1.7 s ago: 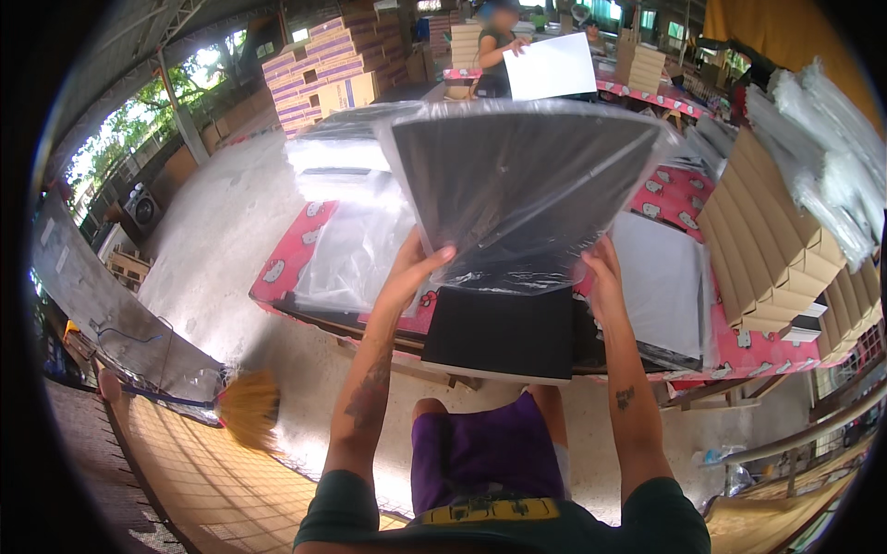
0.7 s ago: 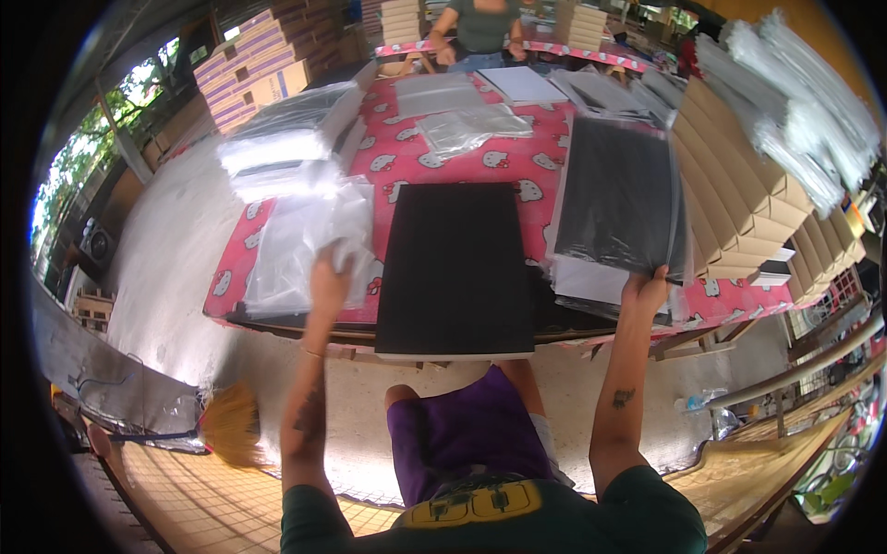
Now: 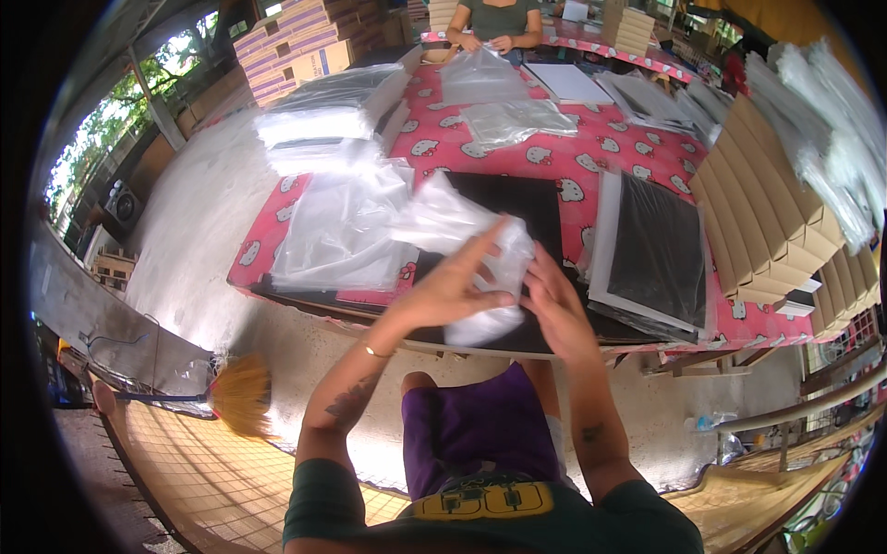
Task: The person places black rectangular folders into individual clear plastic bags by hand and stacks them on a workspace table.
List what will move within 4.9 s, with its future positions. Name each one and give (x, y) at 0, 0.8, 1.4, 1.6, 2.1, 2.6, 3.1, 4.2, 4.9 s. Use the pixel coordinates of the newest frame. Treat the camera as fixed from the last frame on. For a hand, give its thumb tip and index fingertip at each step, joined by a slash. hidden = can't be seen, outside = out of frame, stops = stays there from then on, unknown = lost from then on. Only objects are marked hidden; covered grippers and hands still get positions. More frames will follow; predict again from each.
clear plastic bag: (468, 256) (504, 251) (518, 258) (507, 256) (506, 256) (484, 244) (448, 260) (472, 311) (474, 334)
crumpled clear plastic bag: (464, 247) (510, 249) (526, 252) (525, 251) (532, 253) (515, 246) (566, 247) (589, 239) (589, 239)
left hand: (489, 265)/(487, 222) (426, 216)/(426, 207) (468, 244)/(455, 216) (524, 285)/(520, 251) (545, 315)/(540, 283) (478, 248)/(474, 258) (470, 291)/(474, 278) (452, 330)/(462, 322) (409, 323)/(402, 325)
right hand: (543, 278)/(539, 247) (562, 257)/(572, 240) (599, 282)/(608, 264) (588, 300)/(592, 287) (596, 311)/(599, 301) (554, 281)/(574, 261) (512, 316)/(497, 304) (560, 326)/(546, 290) (591, 319)/(587, 300)

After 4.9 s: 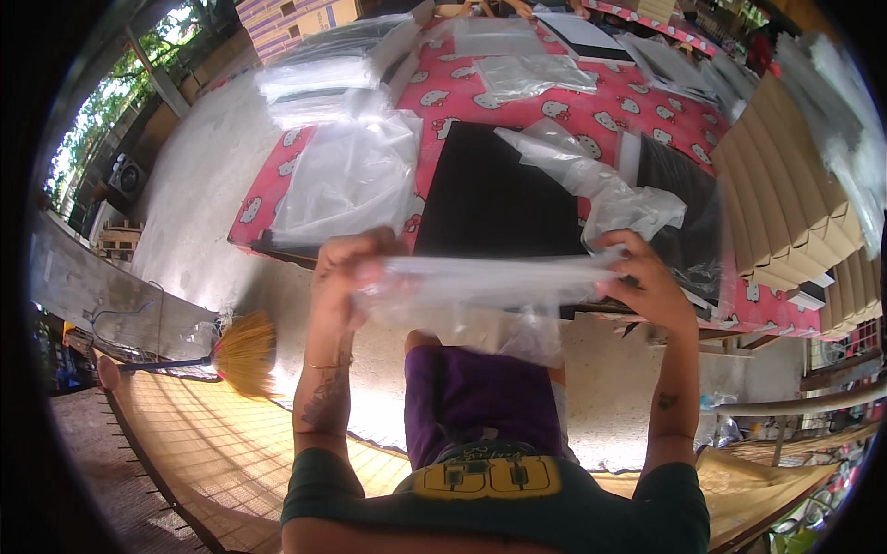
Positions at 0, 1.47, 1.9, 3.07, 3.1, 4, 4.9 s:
black folder with white side: (499, 205) (499, 205) (481, 224) (486, 103) (491, 104) (603, 63) (690, 187)
clear plastic bag: (482, 294) (467, 361) (485, 328) (486, 91) (491, 92) (602, 69) (689, 191)
crumpled clear plastic bag: (603, 187) (603, 187) (603, 187) (603, 187) (603, 187) (603, 187) (516, 202)
left hand: (411, 279)/(405, 281) (369, 344)/(375, 334) (406, 320)/(400, 281) (388, 206)/(395, 198) (392, 203)/(398, 194) (518, 163)/(527, 171) (455, 209)/(464, 205)
right hand: (608, 286)/(606, 266) (590, 390)/(577, 376) (577, 338)/(585, 301) (582, 206)/(573, 202) (584, 207)/(575, 203) (645, 181)/(645, 172) (718, 263)/(711, 250)

